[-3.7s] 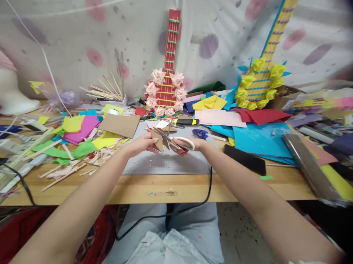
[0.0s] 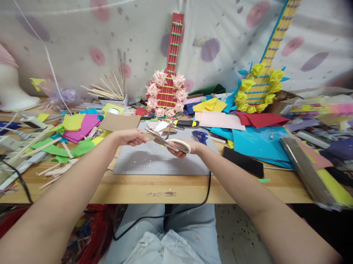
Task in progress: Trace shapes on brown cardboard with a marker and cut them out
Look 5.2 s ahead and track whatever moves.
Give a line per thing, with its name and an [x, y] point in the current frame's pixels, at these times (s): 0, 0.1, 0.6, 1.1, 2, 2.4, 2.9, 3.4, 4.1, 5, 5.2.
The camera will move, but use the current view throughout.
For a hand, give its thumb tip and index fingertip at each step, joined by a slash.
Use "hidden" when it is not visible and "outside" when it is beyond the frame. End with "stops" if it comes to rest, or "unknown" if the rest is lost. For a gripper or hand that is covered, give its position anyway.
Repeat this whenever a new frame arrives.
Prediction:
white-handled scissors: [171, 144] [170, 142] [168, 141] [170, 142] [171, 143] [171, 143] [171, 142] [170, 137] [169, 131] [177, 134] [177, 134]
curved brown cardboard cutout: [157, 138] [157, 137] [157, 136] [158, 137] [158, 138] [159, 138] [160, 137] [160, 137] [157, 138] [164, 140] [163, 140]
small brown cardboard scrap: hidden hidden hidden hidden hidden hidden hidden hidden [146, 136] [117, 139] [115, 140]
left hand: [150, 141]/[144, 139] [151, 135]/[147, 136] [155, 132]/[154, 135] [156, 134]/[155, 138] [156, 136]/[149, 141] [156, 136]/[150, 140] [159, 137]/[154, 141] [159, 137]/[155, 139] [149, 137]/[146, 140] [120, 133]/[116, 138] [119, 137]/[113, 141]

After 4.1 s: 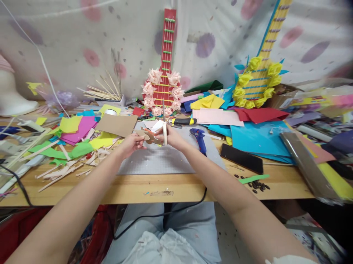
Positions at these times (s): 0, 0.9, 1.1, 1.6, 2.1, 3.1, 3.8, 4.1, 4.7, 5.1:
white-handled scissors: [165, 130] [174, 133] [173, 133] [177, 133] [173, 133] [172, 134] [174, 134] [172, 134] [174, 135] [172, 147]
curved brown cardboard cutout: [153, 137] [160, 139] [159, 139] [160, 135] [158, 138] [160, 136] [159, 134] [161, 133] [157, 135] [152, 135]
small brown cardboard scrap: [141, 136] [113, 140] stops
left hand: [145, 137]/[142, 140] [116, 134]/[112, 139] [116, 137]/[109, 142] [165, 137]/[161, 135] [160, 138]/[159, 136] [156, 138]/[158, 136] [163, 143]/[161, 139] [159, 139]/[157, 138] [154, 136]/[152, 137] [148, 134]/[145, 134]
right hand: [155, 139]/[159, 135] [164, 139]/[169, 136] [163, 139]/[168, 136] [166, 137]/[171, 134] [161, 139]/[168, 136] [162, 140]/[167, 137] [162, 139]/[169, 137] [162, 141]/[166, 139] [168, 135]/[171, 140] [169, 154]/[173, 154]

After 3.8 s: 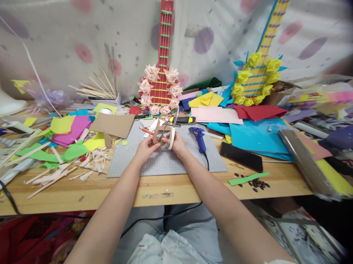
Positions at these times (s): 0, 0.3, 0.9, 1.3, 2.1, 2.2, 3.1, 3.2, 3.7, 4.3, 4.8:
white-handled scissors: [173, 133] [171, 133] [173, 134] [171, 146] stops
curved brown cardboard cutout: [157, 133] [159, 133] [155, 134] [150, 135] [155, 136] [155, 137] [157, 137] [158, 137] stops
left hand: [161, 143]/[159, 139] [157, 139]/[155, 138] [152, 135]/[150, 137] [146, 134]/[142, 133] [154, 140]/[145, 136] [155, 140]/[145, 137] [154, 141]/[144, 138] stops
right hand: [161, 139]/[167, 136] [160, 141]/[165, 138] [166, 135]/[170, 140] [168, 154]/[172, 154] [165, 153]/[174, 152] [165, 153]/[174, 152] [165, 151]/[174, 152] [165, 151]/[175, 152] [167, 152]/[176, 153] [168, 155]/[174, 153] [167, 152]/[175, 152]

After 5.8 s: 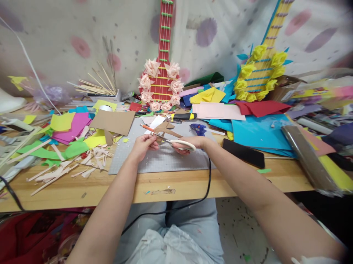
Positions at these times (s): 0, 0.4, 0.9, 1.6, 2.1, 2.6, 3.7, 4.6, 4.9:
white-handled scissors: [174, 142] [173, 142] [172, 142] [171, 141] [170, 142] [171, 142] [168, 138] [172, 141] [170, 140]
curved brown cardboard cutout: [163, 133] [162, 132] [162, 131] [162, 131] [162, 130] [162, 129] [159, 124] [160, 130] [160, 130]
left hand: [158, 137]/[155, 141] [157, 135]/[154, 139] [156, 134]/[154, 138] stops
right hand: [171, 146]/[179, 149] [169, 144]/[177, 149] [169, 144]/[177, 150] [167, 144]/[176, 149] [167, 144]/[175, 148] [166, 143]/[175, 150] [162, 139]/[169, 145] [169, 144]/[179, 151] [166, 146]/[174, 147]

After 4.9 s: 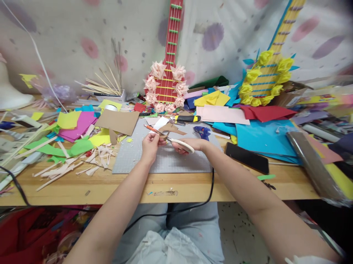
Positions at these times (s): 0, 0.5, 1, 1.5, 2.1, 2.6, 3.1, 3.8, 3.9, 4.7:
white-handled scissors: [174, 142] [173, 141] [174, 141] [175, 142] [173, 141] [178, 129] [176, 128] [180, 128] [178, 129] [178, 136]
curved brown cardboard cutout: [164, 131] [164, 130] [163, 128] [164, 130] [158, 127] [159, 127] [161, 128] [160, 130] [160, 131] [150, 130]
left hand: [160, 132]/[158, 137] [159, 131]/[158, 136] [160, 132]/[158, 137] [163, 134]/[160, 139] [156, 132]/[155, 137] [157, 133]/[155, 134] [161, 134]/[160, 136] [158, 133]/[156, 128] [159, 133]/[157, 130] [149, 131]/[147, 132]
right hand: [171, 147]/[177, 149] [170, 143]/[175, 150] [169, 140]/[175, 149] [171, 142]/[176, 152] [171, 143]/[176, 149] [164, 134]/[170, 135] [163, 131]/[169, 132] [167, 128]/[170, 130] [165, 130]/[167, 132] [172, 138]/[178, 137]

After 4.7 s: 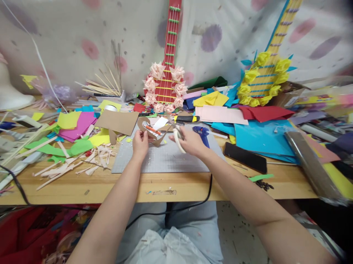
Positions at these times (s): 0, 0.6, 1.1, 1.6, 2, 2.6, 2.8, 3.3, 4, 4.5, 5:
white-handled scissors: [177, 136] [170, 146] [171, 145] [170, 145] [170, 145] [171, 144] stops
curved brown cardboard cutout: [149, 131] [151, 130] [152, 130] [151, 131] [151, 130] [157, 130] stops
left hand: [148, 131]/[146, 133] [153, 131]/[151, 134] [153, 131]/[152, 135] [151, 131]/[150, 136] [152, 131]/[151, 135] [156, 133]/[155, 136] stops
right hand: [171, 138]/[177, 137] [165, 150]/[170, 149] [166, 149]/[173, 149] [164, 150]/[172, 150] [165, 149]/[172, 150] [166, 148]/[169, 149] [166, 148]/[171, 150] [169, 142]/[177, 151] stops

